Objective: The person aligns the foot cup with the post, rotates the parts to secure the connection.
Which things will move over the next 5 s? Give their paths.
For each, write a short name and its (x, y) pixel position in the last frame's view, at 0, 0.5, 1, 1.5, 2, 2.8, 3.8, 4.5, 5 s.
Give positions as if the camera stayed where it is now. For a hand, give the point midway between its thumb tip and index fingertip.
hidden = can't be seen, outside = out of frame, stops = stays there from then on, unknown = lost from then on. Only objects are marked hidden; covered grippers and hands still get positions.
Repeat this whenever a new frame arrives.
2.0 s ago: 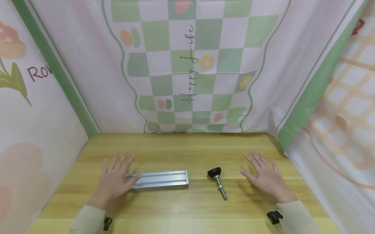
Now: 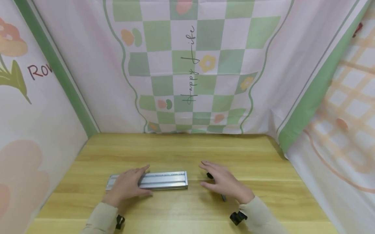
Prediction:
silver aluminum post: (147, 181) (147, 181) (147, 182) (147, 181) (147, 182) (156, 178) (168, 162) (174, 156) (177, 161)
left hand: (159, 179) (160, 182) (160, 181) (159, 182) (159, 183) (163, 179) (173, 167) (179, 161) (178, 161)
right hand: (208, 174) (199, 177) (195, 177) (186, 179) (187, 183) (191, 174) (197, 149) (201, 145) (203, 142)

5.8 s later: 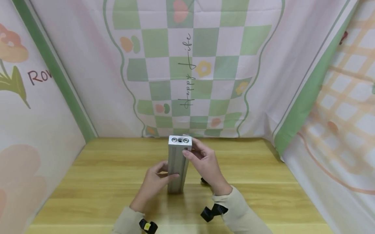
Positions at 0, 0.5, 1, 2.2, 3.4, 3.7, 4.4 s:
silver aluminum post: (178, 166) (178, 165) (178, 166) (190, 164) stops
black foot cup with threaded stem: (206, 182) (206, 182) (206, 182) (206, 182) (206, 182) (206, 182) (213, 185)
left hand: (184, 170) (186, 170) (186, 169) (197, 166) (198, 148) stops
right hand: (192, 144) (191, 143) (190, 146) (204, 141) (208, 146) (211, 154) (211, 176)

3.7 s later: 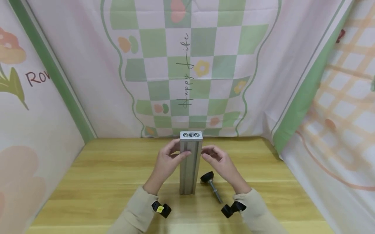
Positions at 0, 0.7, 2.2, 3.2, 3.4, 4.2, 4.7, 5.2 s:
black foot cup with threaded stem: (210, 183) (211, 183) (211, 182) (215, 156) (217, 149) (220, 119) (205, 110) (192, 112)
right hand: (210, 153) (210, 175) (216, 175) (217, 150) (221, 142) (224, 110) (212, 100) (198, 106)

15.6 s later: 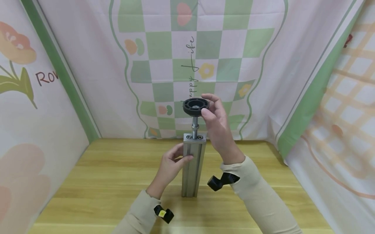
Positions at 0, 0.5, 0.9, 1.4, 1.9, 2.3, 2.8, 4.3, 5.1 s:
right hand: (210, 103) (208, 104) (209, 96) (207, 101) (206, 106) (206, 101) (209, 99) (208, 101) (210, 105)

